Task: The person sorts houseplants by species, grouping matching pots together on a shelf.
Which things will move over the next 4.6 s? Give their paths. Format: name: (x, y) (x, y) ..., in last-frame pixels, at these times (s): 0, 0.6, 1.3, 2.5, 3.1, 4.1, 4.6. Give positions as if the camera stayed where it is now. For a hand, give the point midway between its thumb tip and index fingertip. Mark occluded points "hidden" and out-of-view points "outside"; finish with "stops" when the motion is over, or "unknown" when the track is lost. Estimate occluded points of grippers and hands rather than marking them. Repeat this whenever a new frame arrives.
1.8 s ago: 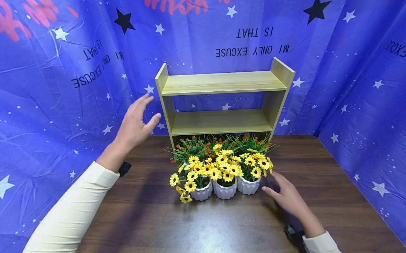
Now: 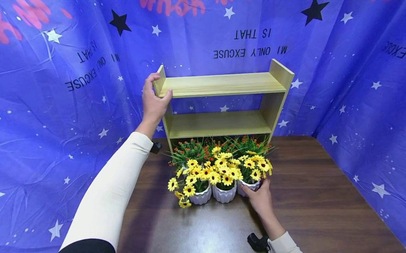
yellow daisies in white ribbed pot: (251, 179) (253, 175) (264, 156) (279, 92) (272, 78) (264, 65) (261, 62)
right hand: (253, 182) (255, 179) (266, 162) (279, 99) (273, 85) (268, 70) (266, 67)

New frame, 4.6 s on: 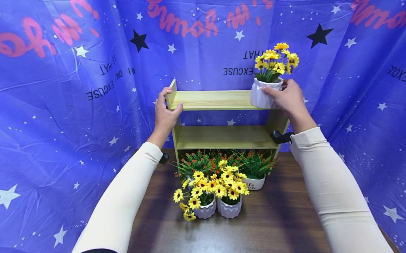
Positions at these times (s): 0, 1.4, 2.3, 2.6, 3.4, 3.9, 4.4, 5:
right hand: (273, 84) (276, 105) (259, 183) (251, 193) (235, 203) (234, 201) (233, 200) (236, 197)

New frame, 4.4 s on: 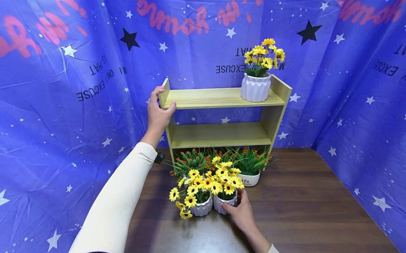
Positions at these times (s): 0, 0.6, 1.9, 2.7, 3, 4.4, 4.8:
yellow daisies in white ribbed pot: (226, 191) (228, 188) (244, 159) (242, 114) (240, 101) (229, 81) (223, 78)
right hand: (228, 197) (231, 194) (247, 166) (247, 122) (244, 109) (236, 87) (230, 85)

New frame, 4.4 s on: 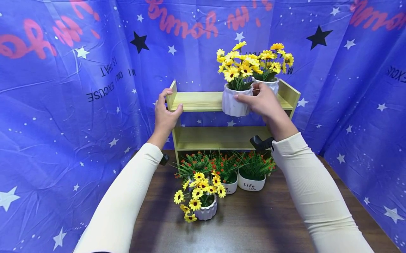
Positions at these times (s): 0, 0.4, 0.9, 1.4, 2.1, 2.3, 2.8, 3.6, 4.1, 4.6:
yellow daisies in white ribbed pot: (237, 84) (231, 82) (228, 80) stops
right hand: (244, 90) (238, 88) (234, 85) (235, 84) (245, 101) (247, 118) (251, 158) (234, 195) (214, 204) (209, 201)

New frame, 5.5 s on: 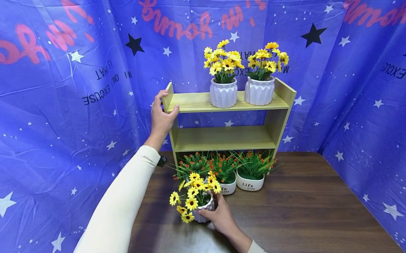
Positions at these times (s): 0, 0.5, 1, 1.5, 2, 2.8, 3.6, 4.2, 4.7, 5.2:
yellow daisies in white ribbed pot: (199, 202) (200, 193) (203, 182) (206, 165) (208, 135) (196, 103) (189, 89) (186, 85) stops
right hand: (205, 202) (207, 195) (209, 185) (211, 167) (216, 139) (204, 105) (197, 90) (191, 88) (200, 90) (259, 140)

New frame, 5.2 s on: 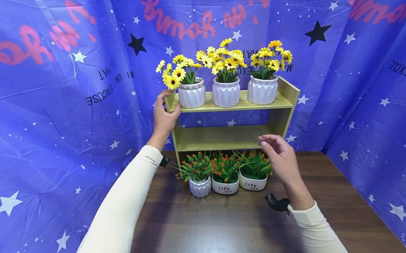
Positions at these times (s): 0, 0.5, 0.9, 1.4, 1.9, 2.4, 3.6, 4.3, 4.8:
red-flowered plant in white Life pot: (254, 174) (254, 174) (254, 174) (254, 174) (255, 174) (257, 174) (266, 141) (258, 133) (255, 129)
right hand: (262, 140) (285, 170) (271, 176) (262, 177) (260, 176) (265, 175) (274, 144) (265, 134) (260, 128)

